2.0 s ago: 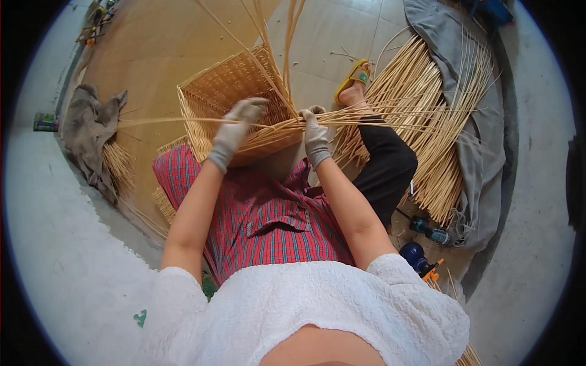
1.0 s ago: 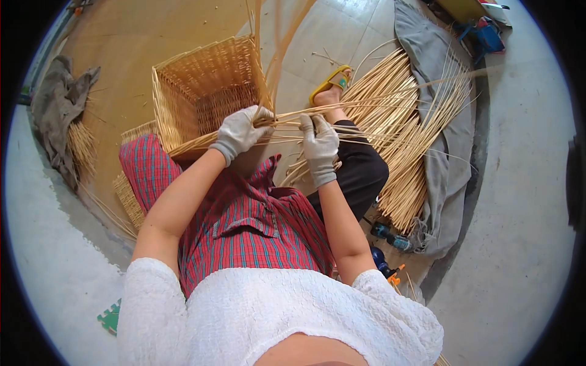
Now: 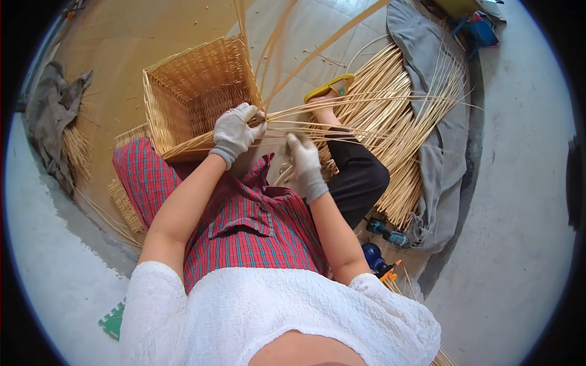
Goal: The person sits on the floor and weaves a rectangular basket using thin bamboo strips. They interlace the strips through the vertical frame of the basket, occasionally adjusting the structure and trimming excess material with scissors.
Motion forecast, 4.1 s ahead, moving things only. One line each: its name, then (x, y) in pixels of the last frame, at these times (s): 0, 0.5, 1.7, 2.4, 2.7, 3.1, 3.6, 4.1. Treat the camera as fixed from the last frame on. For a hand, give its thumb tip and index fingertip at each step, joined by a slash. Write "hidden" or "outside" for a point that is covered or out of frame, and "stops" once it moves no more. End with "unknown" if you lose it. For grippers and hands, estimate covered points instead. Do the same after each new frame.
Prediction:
left hand: (266, 125)/(259, 118) (265, 126)/(257, 119) (265, 131)/(263, 116) (250, 135)/(257, 114) stops
right hand: (289, 136)/(287, 136) (283, 120)/(279, 114) (294, 105)/(295, 108) (289, 143)/(247, 88) (301, 203)/(296, 211) (323, 104)/(324, 102) (282, 114)/(268, 114) (226, 202)/(218, 196)

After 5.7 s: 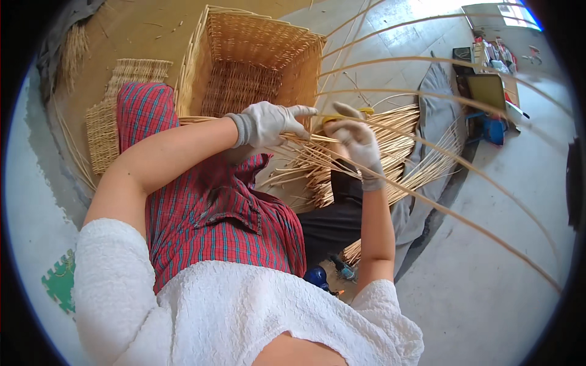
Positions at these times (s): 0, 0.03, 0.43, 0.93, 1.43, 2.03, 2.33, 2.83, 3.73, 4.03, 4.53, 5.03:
rectangular woven basket: (249, 73) (251, 72) (253, 72) (253, 75) (252, 71) (261, 74) (258, 67) (269, 74) (269, 71) (261, 70) (248, 76) (255, 82)
left hand: (282, 142)/(306, 138) (282, 141)/(307, 138) (282, 139)/(304, 138) (285, 139)/(305, 136) (273, 133)/(292, 128) (281, 139)/(280, 132) (278, 135)/(281, 128) (281, 143)/(292, 123) (274, 136)/(276, 129) (273, 142)/(276, 135) (282, 107)/(274, 112) (280, 126)/(272, 119)
right hand: (330, 120)/(330, 101) (340, 122)/(340, 108) (356, 93)/(362, 93) (336, 91)/(336, 86) (310, 154)/(307, 148) (309, 171)/(303, 168) (302, 92)/(301, 95) (308, 81)/(303, 58) (290, 135)/(299, 118) (284, 128)/(291, 129) (270, 122)/(274, 129) (310, 88)/(309, 77)

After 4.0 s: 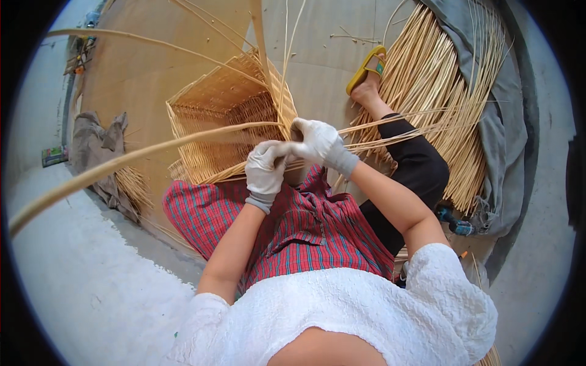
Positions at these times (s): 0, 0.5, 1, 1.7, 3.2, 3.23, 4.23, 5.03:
rectangular woven basket: (229, 119) (231, 126) (231, 131) (237, 128) (248, 139) stops
left hand: (290, 157)/(285, 151) (277, 124)/(277, 131) (278, 143)/(272, 141) (281, 134)/(281, 116) (282, 160)/(284, 141) (281, 160)/(282, 141) (279, 158)/(280, 135) (284, 149)/(287, 128)
right hand: (281, 143)/(299, 134) (273, 144)/(290, 142) (248, 110)/(243, 102) (286, 81)/(297, 66) (277, 127)/(269, 116) (267, 134)/(253, 127) (295, 115)/(296, 87) (285, 151)/(280, 113)

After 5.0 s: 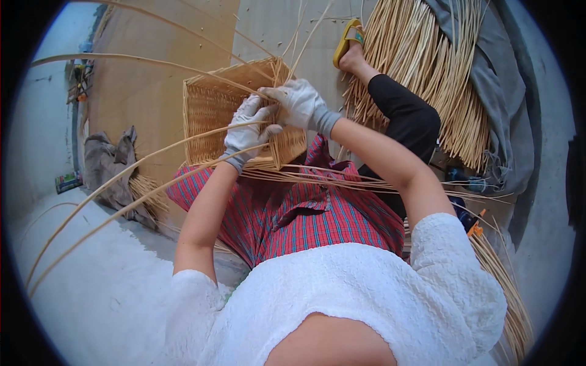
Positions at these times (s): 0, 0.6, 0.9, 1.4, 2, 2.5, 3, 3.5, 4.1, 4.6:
left hand: (274, 123)/(274, 103) (272, 125)/(275, 105) (269, 130)/(276, 108) (271, 118)/(274, 113) (278, 113)/(280, 103) (279, 112)/(281, 102) (279, 107)/(279, 103) (268, 104)/(276, 101) (274, 111)/(274, 86) (276, 113)/(276, 91)
right hand: (276, 125)/(265, 90) (269, 125)/(258, 127) (236, 158)/(240, 148) (266, 131)/(263, 96) (287, 55)/(294, 40) (277, 70)/(284, 68) (273, 71)/(282, 59) (281, 87)/(279, 72) (272, 73)/(259, 60) (271, 70)/(283, 72)

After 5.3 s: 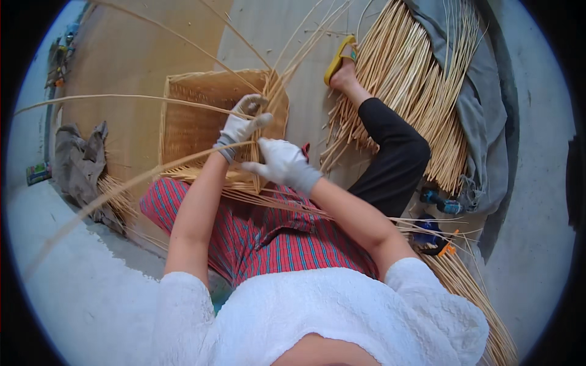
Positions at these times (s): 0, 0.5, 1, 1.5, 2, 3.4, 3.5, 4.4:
left hand: (268, 118)/(262, 99) (270, 120)/(265, 98) (251, 105)/(267, 102) (253, 101)/(262, 97) (264, 100)/(261, 87) (274, 102)/(276, 95) stops
right hand: (252, 163)/(263, 151) (243, 135)/(237, 134) (251, 135)/(257, 74) (246, 122)/(256, 79) (280, 50)/(284, 38) (279, 57)/(283, 50) (267, 59)/(271, 56) (267, 73)/(264, 64)

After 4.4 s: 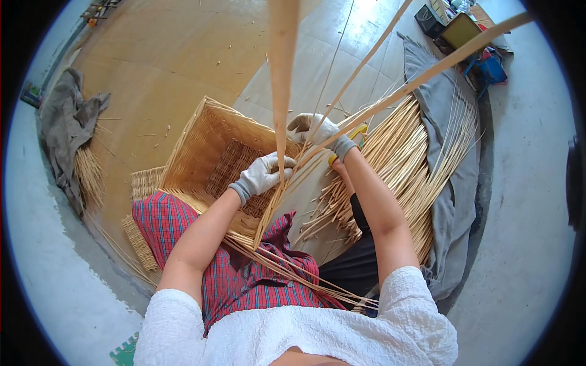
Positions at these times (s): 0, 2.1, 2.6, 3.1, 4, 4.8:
rectangular woven basket: (231, 170) (233, 176) (231, 173) (232, 171) (227, 172) (259, 156)
left hand: (291, 174)/(294, 167) (287, 164)/(294, 160) (280, 149)/(291, 149) (280, 146)/(294, 154) (294, 156)/(290, 152) (225, 231)/(232, 226)
right hand: (293, 140)/(292, 130) (259, 196)/(273, 181) (274, 169)/(290, 157) (268, 175)/(285, 173) (300, 129)/(299, 132) (337, 149)/(334, 150)

